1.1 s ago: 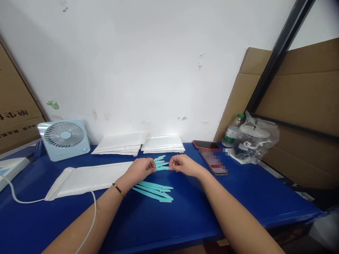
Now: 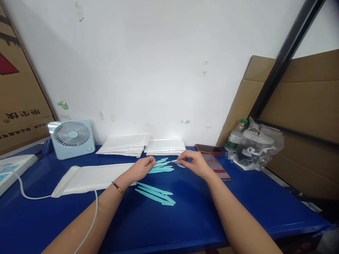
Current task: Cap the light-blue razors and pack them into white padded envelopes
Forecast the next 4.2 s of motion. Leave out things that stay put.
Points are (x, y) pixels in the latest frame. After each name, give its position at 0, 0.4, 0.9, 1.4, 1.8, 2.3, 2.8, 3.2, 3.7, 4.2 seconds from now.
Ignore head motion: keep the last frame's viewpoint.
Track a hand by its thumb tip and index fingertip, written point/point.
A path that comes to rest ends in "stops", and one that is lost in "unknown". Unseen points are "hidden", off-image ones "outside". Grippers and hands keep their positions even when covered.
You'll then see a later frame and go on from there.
light-blue razor: (157, 193) (157, 193) (157, 193) (157, 193) (157, 193) (157, 193) (161, 184) (157, 164) (159, 163) hidden
light-blue razor: (155, 188) (155, 188) (158, 190) (159, 163) (161, 165) (162, 164) hidden hidden hidden hidden
left hand: (157, 162)/(154, 167) (158, 163)/(155, 169) (160, 190)/(159, 186) (159, 164)/(156, 169) (159, 163)/(154, 170) (159, 164)/(157, 169) (160, 184)/(158, 183) (157, 166)/(154, 167) (158, 169)/(158, 162) (155, 194)/(158, 195)
right hand: (180, 161)/(179, 162) (175, 165)/(173, 166) (182, 166)/(182, 166) (180, 160)/(179, 161) (180, 162)/(175, 164) (175, 163)/(169, 165) (181, 164)/(180, 165) (177, 161)/(175, 162) (180, 157)/(178, 156) (182, 163)/(181, 162)

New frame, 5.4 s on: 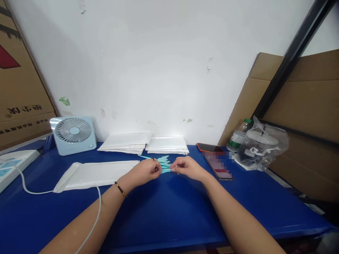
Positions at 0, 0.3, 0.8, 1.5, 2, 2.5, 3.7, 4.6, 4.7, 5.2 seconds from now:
white padded envelope: (96, 174) (96, 174) (96, 174) (96, 174) (96, 174) (96, 174) (96, 174) (124, 183) (124, 182) (130, 188)
bunch of light-blue razors: (163, 165) (161, 166) (169, 171) (171, 169) (168, 173) (174, 173) (179, 179) (190, 159) (187, 161) (183, 169)
left hand: (160, 171)/(160, 175) (158, 173)/(155, 157) (159, 177)/(162, 172) (161, 171)/(163, 168) (159, 173)/(159, 172) (164, 162)/(171, 158) (170, 151)/(173, 160) (143, 190)/(132, 194) (139, 188)/(124, 177) (139, 205)/(140, 165)
right hand: (173, 170)/(171, 170) (173, 172)/(172, 171) (175, 178)/(169, 170) (166, 174)/(166, 168) (173, 173)/(169, 171) (164, 184)/(163, 183) (160, 181)/(165, 180) (180, 160)/(175, 159) (180, 162)/(175, 160) (183, 167)/(178, 164)

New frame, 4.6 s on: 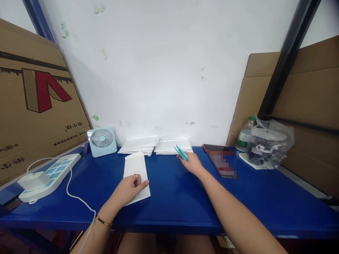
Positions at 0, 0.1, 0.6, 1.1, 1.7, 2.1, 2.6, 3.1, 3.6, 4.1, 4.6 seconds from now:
white padded envelope: (136, 175) (136, 175) (141, 180) (150, 176) (150, 178) (147, 180) (152, 180) (153, 180) (152, 180) (157, 182) (158, 177)
bunch of light-blue razors: (182, 154) (180, 156) (176, 162) (175, 167) (181, 163) (174, 173) (173, 177) (174, 184) (174, 186) hidden hidden
left hand: (149, 180)/(142, 184) (147, 179)/(136, 171) (147, 192)/(148, 163) (158, 179)/(164, 165) (171, 174)/(169, 171) (173, 187)/(172, 162) (138, 195)/(134, 171) (139, 192)/(136, 168) (139, 191)/(136, 168) (142, 187)/(142, 166) (168, 202)/(167, 197)
right hand: (181, 158)/(178, 158) (181, 160)/(178, 158) (185, 164)/(181, 162) (180, 164)/(178, 163) (178, 166)/(174, 149) (172, 160)/(171, 158) (175, 179)/(171, 173) (175, 178)/(171, 173) (176, 183)/(171, 175) (179, 182)/(173, 177) (186, 198)/(175, 184)

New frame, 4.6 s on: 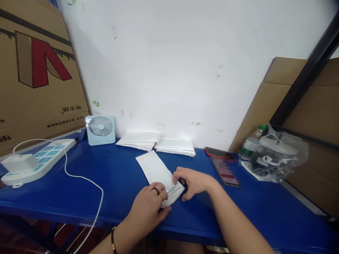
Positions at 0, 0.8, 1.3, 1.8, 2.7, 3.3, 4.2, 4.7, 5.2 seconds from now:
white padded envelope: (159, 176) (151, 169) (181, 142) (175, 140) stops
white padded envelope: (140, 138) (140, 138) (140, 138) (140, 138) (136, 139) (146, 153) (100, 122) (114, 155) (115, 155)
bunch of light-blue razors: hidden hidden hidden hidden hidden (179, 172) (159, 172) (169, 174) (177, 177)
left hand: (168, 205)/(167, 199) (151, 175)/(152, 182) (132, 188)/(135, 182) unknown
right hand: (186, 203)/(176, 185) (162, 181)/(156, 178) (193, 142)/(195, 143) (157, 144)/(155, 136) (154, 147)/(154, 148) (178, 187)/(177, 161) (163, 179)/(162, 165) (187, 162)/(184, 160) (193, 167)/(193, 167)

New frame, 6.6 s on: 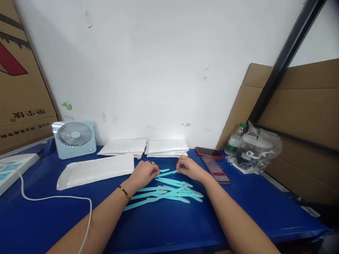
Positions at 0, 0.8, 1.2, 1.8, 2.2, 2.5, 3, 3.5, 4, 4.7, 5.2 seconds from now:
left hand: (160, 171)/(159, 176) (161, 172)/(160, 172) (163, 179)/(161, 180) (162, 180)/(160, 179) (152, 172)/(149, 172) (157, 185)/(153, 185) (158, 177)/(155, 179) (161, 176)/(158, 178) (155, 172)/(153, 173) (164, 180)/(161, 183) (165, 180)/(162, 182)
right hand: (177, 171)/(178, 171) (188, 176)/(188, 175) (182, 179)/(180, 179) (180, 186)/(182, 182) (182, 172)/(182, 171) (179, 176)/(179, 177) (169, 180)/(170, 180) (187, 191)/(186, 185) (183, 173)/(184, 172) (178, 183)/(177, 180) (194, 197)/(192, 191)

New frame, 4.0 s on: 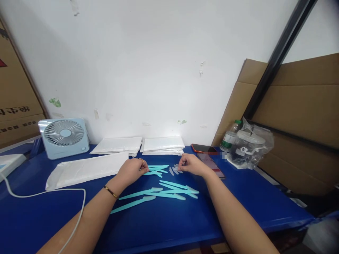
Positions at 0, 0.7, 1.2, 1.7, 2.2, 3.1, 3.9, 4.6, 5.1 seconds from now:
light-blue razor: (133, 204) (133, 204) (133, 204) (133, 204) (133, 204) (133, 204) (133, 204) (133, 204) (155, 178)
left hand: (150, 170)/(148, 172) (159, 178)/(157, 181) (160, 179)/(157, 180) (152, 170)/(150, 174) (169, 188)/(167, 190) (140, 192)/(138, 190) (162, 191)/(159, 188) (145, 193)/(143, 181) (153, 181)/(151, 185)
right hand: (179, 170)/(180, 170) (173, 180)/(173, 178) (189, 194)/(188, 188) (178, 173)/(179, 172) (185, 185)/(185, 182) (179, 170)/(178, 171) (177, 165)/(178, 166) (176, 167)/(178, 168) (162, 179)/(160, 178)

